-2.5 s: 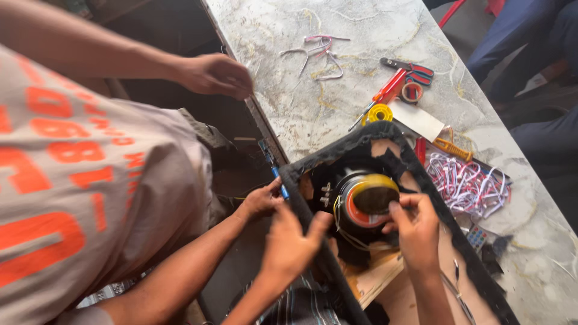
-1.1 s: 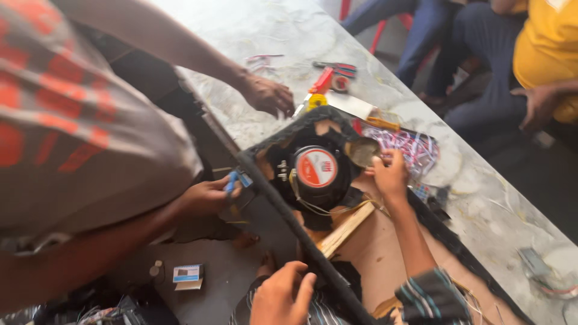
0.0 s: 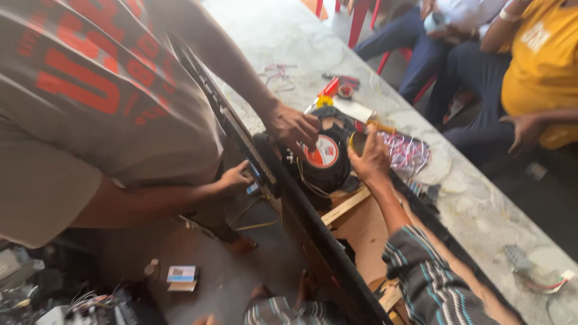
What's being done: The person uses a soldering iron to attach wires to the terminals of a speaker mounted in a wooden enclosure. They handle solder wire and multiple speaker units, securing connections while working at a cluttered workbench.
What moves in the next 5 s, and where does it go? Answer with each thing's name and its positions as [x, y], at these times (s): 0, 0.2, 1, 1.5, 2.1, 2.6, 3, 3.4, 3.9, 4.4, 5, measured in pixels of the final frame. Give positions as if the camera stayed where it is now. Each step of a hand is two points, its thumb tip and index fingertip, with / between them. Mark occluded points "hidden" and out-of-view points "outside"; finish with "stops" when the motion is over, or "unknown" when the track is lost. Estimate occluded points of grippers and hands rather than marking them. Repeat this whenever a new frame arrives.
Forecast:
round yellow flux tin: [359, 144] [314, 216] [254, 211] [285, 135] [295, 159] [291, 163] [288, 166] [285, 168] [292, 154] hidden hidden
yellow and white speaker wires: [312, 187] [312, 187] [296, 179] [299, 175] [337, 195] [334, 196] [336, 196] [338, 195] stops
left hand: [194, 306]/[198, 299] [268, 244]/[273, 226] [245, 180]/[270, 180] [294, 120]/[295, 130] [311, 137]/[298, 149] [313, 147]/[306, 154] [314, 164]/[313, 161] [314, 157]/[305, 162] [310, 142]/[305, 142] [304, 163]/[304, 157] [306, 164]/[307, 158]
right hand: [344, 150]/[368, 122] [305, 238]/[329, 196] [290, 176]/[291, 173] [297, 173]/[295, 174] [303, 168]/[301, 171] [299, 168]/[298, 174] [303, 167]/[298, 174] [303, 164]/[300, 171] [299, 167]/[296, 167] [299, 166]/[300, 165] [304, 167]/[302, 172]

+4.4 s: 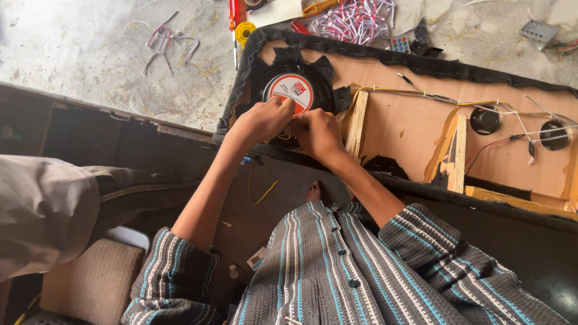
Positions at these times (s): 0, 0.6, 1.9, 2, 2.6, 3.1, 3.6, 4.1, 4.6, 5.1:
yellow solder wire spool: [245, 32] [245, 32] [245, 32] [245, 32] [243, 66] [210, 70] [171, 92] [156, 138] [171, 131] [183, 128]
blue soldering iron: [247, 160] [247, 160] [247, 160] [247, 160] hidden hidden [213, 176] [204, 172] [186, 200] [167, 177]
red-handled screwdriver: [234, 16] [234, 16] [234, 16] [234, 16] [234, 16] [240, 42] stops
yellow and white speaker wires: [343, 116] [343, 114] [266, 153] stops
left hand: [289, 117]/[283, 110] [293, 119]/[289, 112] [230, 70]/[228, 52] [228, 73]/[225, 52] [230, 73]/[213, 53] [198, 77]/[182, 59] [150, 90]/[138, 80] [122, 134]/[112, 127] [148, 134]/[125, 122] [183, 152]/[178, 136]
right hand: [289, 128]/[289, 125] [293, 122]/[295, 129] [214, 223]/[215, 218] [222, 212]/[223, 205] [223, 195]/[228, 193] [227, 188]/[226, 184] [235, 185]/[235, 174] [234, 178]/[226, 163] [226, 218]/[214, 215] [205, 208]/[190, 194]

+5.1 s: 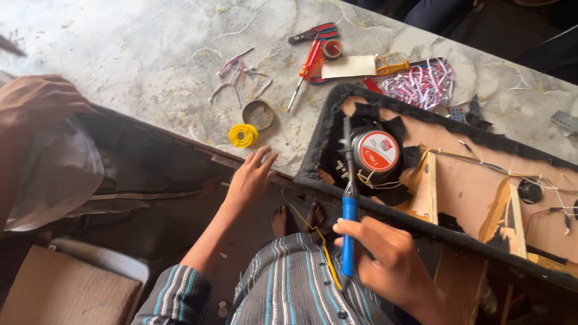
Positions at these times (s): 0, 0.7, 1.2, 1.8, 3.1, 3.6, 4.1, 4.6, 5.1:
blue soldering iron: [350, 209] [347, 182] [318, 177] [316, 174] outside [574, 138] [549, 125] [517, 127] [504, 129]
yellow and white speaker wires: [381, 185] hidden hidden hidden [419, 190] [416, 192] [425, 188] [423, 180] [420, 177]
left hand: [269, 169]/[272, 153] [274, 169]/[273, 165] [270, 160]/[273, 160] [270, 161]/[271, 161] [394, 185]/[382, 187] [380, 178]/[366, 174] [387, 181]/[384, 178] [381, 185]/[378, 182] [379, 181]/[374, 182]
right hand: [345, 243]/[342, 227] [364, 184]/[349, 177] [340, 178]/[327, 177] [338, 177]/[325, 176] outside/[561, 209] [568, 144]/[536, 141] [543, 133]/[513, 134] [505, 150]/[480, 147] [492, 153]/[470, 149]

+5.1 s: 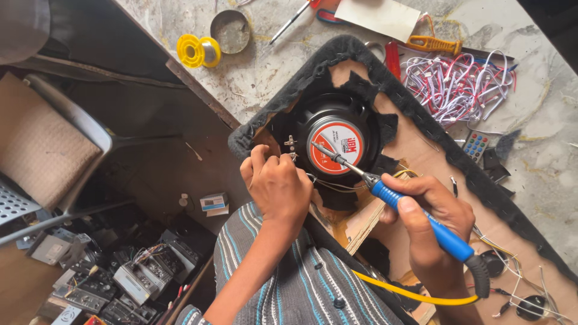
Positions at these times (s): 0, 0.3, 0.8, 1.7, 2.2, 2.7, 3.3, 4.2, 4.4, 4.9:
blue soldering iron: [396, 200] [375, 211] [371, 209] [347, 198] [353, 197] [361, 193] [355, 198] [345, 216] [339, 215] [326, 210]
yellow and white speaker wires: [332, 185] [326, 184] [323, 182] [312, 178] [312, 177] [313, 178] [312, 178] [332, 183] [332, 183] [327, 178]
left hand: [293, 169]/[288, 167] [293, 167]/[286, 164] [290, 166]/[286, 160] [286, 166]/[286, 166] [286, 168]/[285, 166] [284, 173]/[278, 153] stops
right hand: [405, 203]/[390, 184] [378, 207]/[367, 190] [371, 205]/[361, 188] [339, 188]/[332, 175] [351, 189]/[342, 179] [358, 185]/[347, 177] [350, 189]/[342, 182] [340, 204]/[337, 195] [335, 203]/[332, 195] [322, 202]/[321, 191]

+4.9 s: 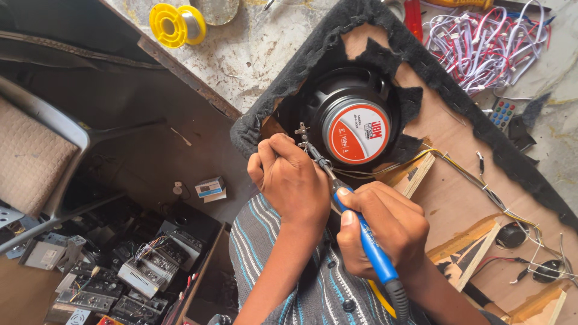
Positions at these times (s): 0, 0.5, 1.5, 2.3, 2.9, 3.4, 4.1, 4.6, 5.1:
blue soldering iron: [358, 219] [355, 213] [363, 204] [364, 206] [371, 205] [375, 206] [376, 207] [383, 207] [458, 239]
yellow and white speaker wires: [348, 172] [345, 170] [321, 163] [322, 166] [323, 165] [327, 167] [327, 166] [330, 166] [351, 176]
left hand: [298, 160]/[290, 147] [296, 159]/[289, 143] [297, 162]/[291, 145] [297, 163]/[292, 147] [298, 164]/[293, 149] [298, 165]/[293, 150] [298, 164]/[293, 149] [300, 163]/[295, 148] [312, 174]/[305, 151]
right hand: [352, 210]/[349, 197] [350, 203]/[348, 192] [356, 193]/[353, 186] [355, 197]/[353, 185] [363, 193]/[358, 181] [368, 195]/[364, 181] [370, 195]/[364, 181] [375, 194]/[370, 181] [465, 235]/[455, 217]

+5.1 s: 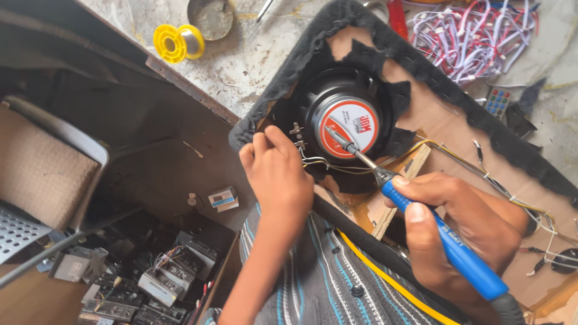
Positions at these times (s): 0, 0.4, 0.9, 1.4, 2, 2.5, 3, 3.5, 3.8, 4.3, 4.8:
blue soldering iron: [412, 206] [485, 245] [485, 248] [508, 253] [503, 282] [483, 292] [474, 261] [452, 226] [448, 206] [305, 68] [232, 67]
yellow and white speaker wires: [328, 165] [347, 179] [348, 178] [350, 186] [343, 186] [339, 191] [339, 185] [325, 181] [324, 175] [325, 178] [323, 173]
left hand: [291, 166]/[281, 145] [304, 160]/[291, 142] [313, 145]/[284, 125] [313, 174]/[319, 161] [306, 174]/[303, 173] [301, 182]/[298, 177] [308, 160]/[300, 154] [294, 153]/[288, 156] [298, 149]/[291, 153] [291, 151]/[284, 152] [279, 147]/[277, 149]
right hand: [417, 201]/[409, 186] [490, 235]/[478, 217] [490, 241]/[478, 221] [517, 247]/[503, 227] [521, 284]/[503, 265] [501, 299]/[485, 277] [491, 259]/[474, 239] [462, 221]/[450, 197] [461, 204]/[448, 180] [292, 57]/[284, 65] [217, 58]/[225, 67]

